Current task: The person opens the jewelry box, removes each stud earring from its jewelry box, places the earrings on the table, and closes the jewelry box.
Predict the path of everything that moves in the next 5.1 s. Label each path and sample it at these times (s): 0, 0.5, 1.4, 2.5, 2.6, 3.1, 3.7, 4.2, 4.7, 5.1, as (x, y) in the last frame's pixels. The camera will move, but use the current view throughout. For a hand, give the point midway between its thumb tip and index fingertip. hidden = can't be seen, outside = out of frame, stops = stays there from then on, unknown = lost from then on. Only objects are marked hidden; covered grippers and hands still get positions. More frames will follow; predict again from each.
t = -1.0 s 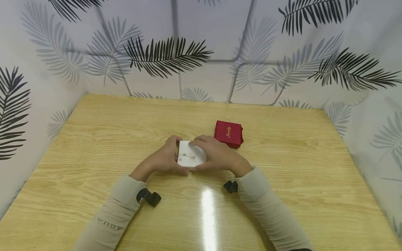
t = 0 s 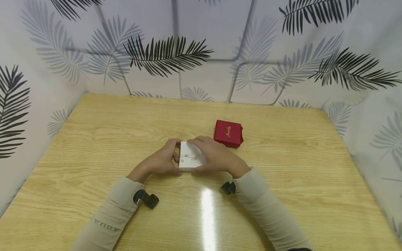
white floral box lid: (193, 155) (194, 155) (195, 157) (196, 157) (196, 157) (196, 157) (197, 155) (197, 155) (200, 148) (200, 140)
right hand: (192, 154) (192, 154) (193, 156) (193, 157) (194, 157) (194, 157) (195, 156) (195, 155) (199, 148) (199, 140)

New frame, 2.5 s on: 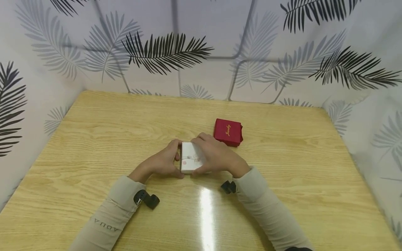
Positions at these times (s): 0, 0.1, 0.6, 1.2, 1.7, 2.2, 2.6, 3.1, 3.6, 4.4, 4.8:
white floral box lid: (195, 156) (195, 156) (196, 156) (197, 154) (196, 154) (199, 147) (200, 139) (201, 133) (200, 128) (197, 125) (195, 126)
right hand: (193, 156) (193, 156) (194, 156) (194, 155) (194, 154) (198, 147) (198, 139) (200, 133) (198, 127) (194, 124) (193, 125)

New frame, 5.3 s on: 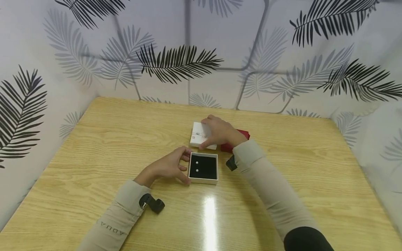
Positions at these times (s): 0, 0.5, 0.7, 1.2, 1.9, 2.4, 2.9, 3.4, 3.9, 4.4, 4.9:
right hand: (201, 134) (202, 135) (202, 135) (201, 132) (201, 136) (204, 147) (203, 153) (202, 157) (201, 159) stops

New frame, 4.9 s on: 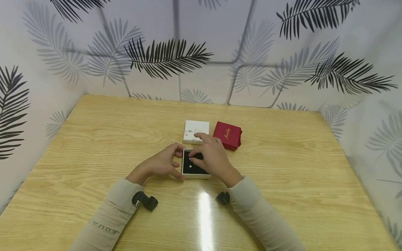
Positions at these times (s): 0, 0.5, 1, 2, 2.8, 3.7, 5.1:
white box base with black insert: (197, 162) (196, 163) (196, 162) (196, 162) (196, 163) (191, 163) (185, 163)
pearl stud earring: (190, 158) (190, 158) (189, 158) (191, 159) (197, 155) (205, 150) (204, 152)
pearl stud earring: (190, 166) (190, 166) (190, 166) (190, 166) (190, 166) (185, 166) (180, 166)
left hand: (188, 161) (188, 161) (188, 161) (187, 160) (188, 161) (184, 160) (178, 161)
right hand: (192, 156) (191, 156) (191, 156) (194, 157) (199, 153) (207, 149) (206, 151)

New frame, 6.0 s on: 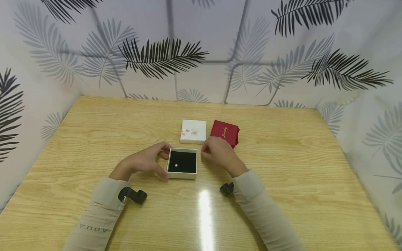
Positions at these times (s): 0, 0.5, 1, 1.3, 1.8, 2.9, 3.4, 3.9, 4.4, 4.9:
pearl stud earring: (176, 165) (176, 165) (176, 165) (176, 165) (176, 165) (178, 168) (178, 164) (188, 152) (198, 149) (202, 148)
right hand: (204, 150) (204, 149) (200, 153) (192, 159) (184, 162) (180, 165) (181, 161) (190, 151) (199, 148) (203, 147)

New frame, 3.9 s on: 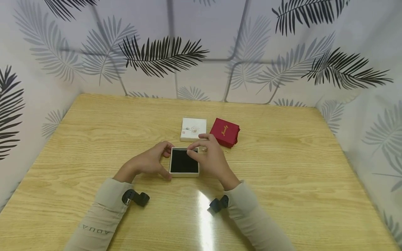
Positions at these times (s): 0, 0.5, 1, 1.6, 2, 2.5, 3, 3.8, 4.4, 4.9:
pearl stud earring: (188, 151) (198, 147) (202, 146) (203, 148) stops
right hand: (190, 149) (199, 146) (204, 145) (205, 145) (206, 146) (205, 148) (206, 147) (208, 144) (213, 131) (202, 124)

